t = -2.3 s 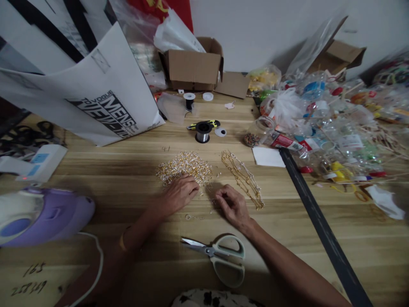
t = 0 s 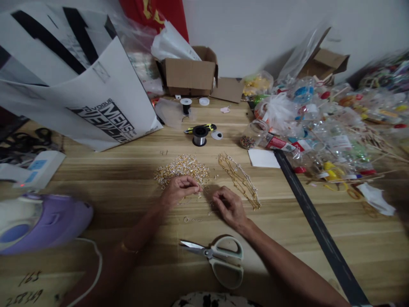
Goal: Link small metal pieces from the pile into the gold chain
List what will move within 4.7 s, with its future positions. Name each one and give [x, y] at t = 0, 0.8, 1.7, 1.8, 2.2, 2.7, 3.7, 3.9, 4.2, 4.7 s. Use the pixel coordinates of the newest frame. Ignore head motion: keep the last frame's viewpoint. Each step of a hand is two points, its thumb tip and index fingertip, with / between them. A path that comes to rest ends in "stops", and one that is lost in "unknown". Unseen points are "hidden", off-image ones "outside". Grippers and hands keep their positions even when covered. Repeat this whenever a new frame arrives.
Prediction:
small metal bead: [199, 188] [199, 189] [206, 194] [207, 194] [210, 195] stops
left hand: [202, 189]/[198, 189] [201, 190]/[198, 190] [207, 195]/[204, 195] [208, 195]/[205, 195] [210, 197]/[207, 197] stops

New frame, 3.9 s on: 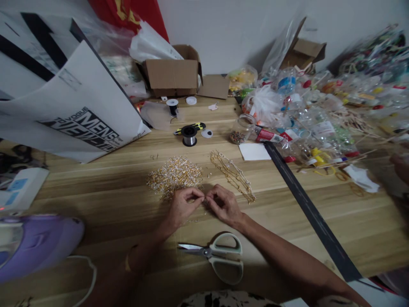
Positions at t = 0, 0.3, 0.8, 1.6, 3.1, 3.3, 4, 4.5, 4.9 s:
right hand: [208, 199]/[208, 201] [208, 199]/[208, 202] [208, 201]/[208, 203] [208, 200]/[208, 203] [207, 199]/[208, 201] [206, 199]/[207, 201] [206, 199]/[207, 200] [214, 196]/[209, 192] [208, 199]/[208, 198]

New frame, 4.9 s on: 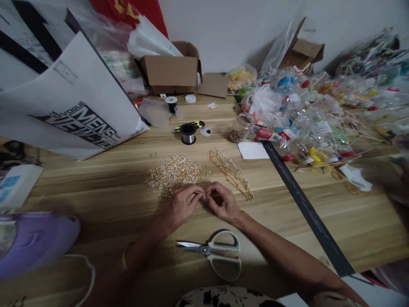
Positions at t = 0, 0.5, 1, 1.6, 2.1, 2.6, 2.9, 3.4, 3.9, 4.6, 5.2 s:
left hand: [200, 193]/[204, 195] [199, 192]/[202, 193] [197, 193]/[201, 195] [188, 182]/[189, 181] [191, 191]/[190, 195] [192, 193]/[190, 197] [190, 193]/[189, 196] [190, 189]/[190, 192] [184, 183]/[187, 186] [180, 189]/[179, 194] [187, 188]/[195, 187]

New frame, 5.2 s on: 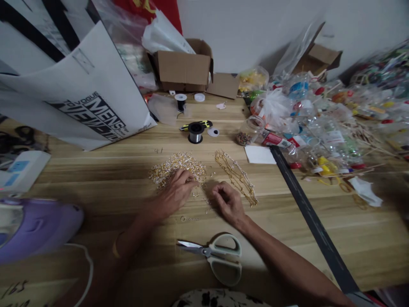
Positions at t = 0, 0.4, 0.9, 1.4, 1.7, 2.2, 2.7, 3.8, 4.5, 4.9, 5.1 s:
left hand: [192, 187]/[199, 187] [190, 187]/[194, 191] [189, 183]/[192, 185] [189, 184]/[192, 186] [186, 183]/[188, 186] [188, 185]/[190, 188] [185, 184]/[186, 188] [178, 181]/[187, 186] [184, 184]/[190, 187] [186, 184]/[189, 186] [190, 186]/[190, 188]

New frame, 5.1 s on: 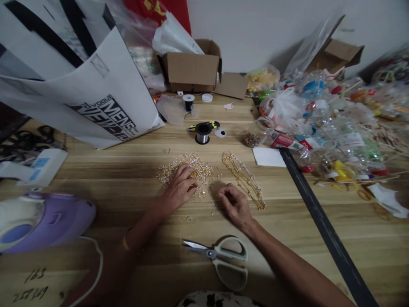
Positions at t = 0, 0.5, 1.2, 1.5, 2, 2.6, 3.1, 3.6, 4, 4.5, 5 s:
left hand: [196, 186]/[196, 189] [192, 186]/[193, 191] [192, 186]/[192, 190] [190, 185]/[198, 188] [189, 183]/[190, 186] [183, 189]/[183, 193] [188, 182]/[189, 185] [185, 183]/[185, 187] [187, 185]/[189, 189] [185, 179]/[191, 182] [193, 187]/[192, 188]

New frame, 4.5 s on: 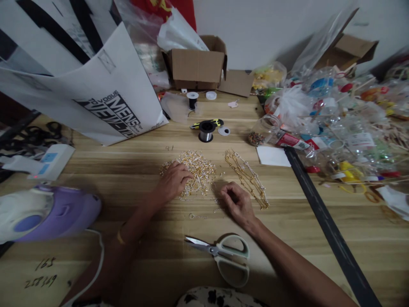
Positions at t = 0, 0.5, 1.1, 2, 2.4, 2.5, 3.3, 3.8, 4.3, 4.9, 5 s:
left hand: [189, 176]/[194, 180] [196, 184]/[195, 185] [193, 182]/[194, 185] [193, 182]/[193, 184] [190, 178]/[202, 177] [192, 179]/[205, 178] [190, 176]/[201, 176] [191, 181]/[211, 176] [192, 181]/[204, 182] [208, 174]/[207, 174] [207, 171]/[205, 173]

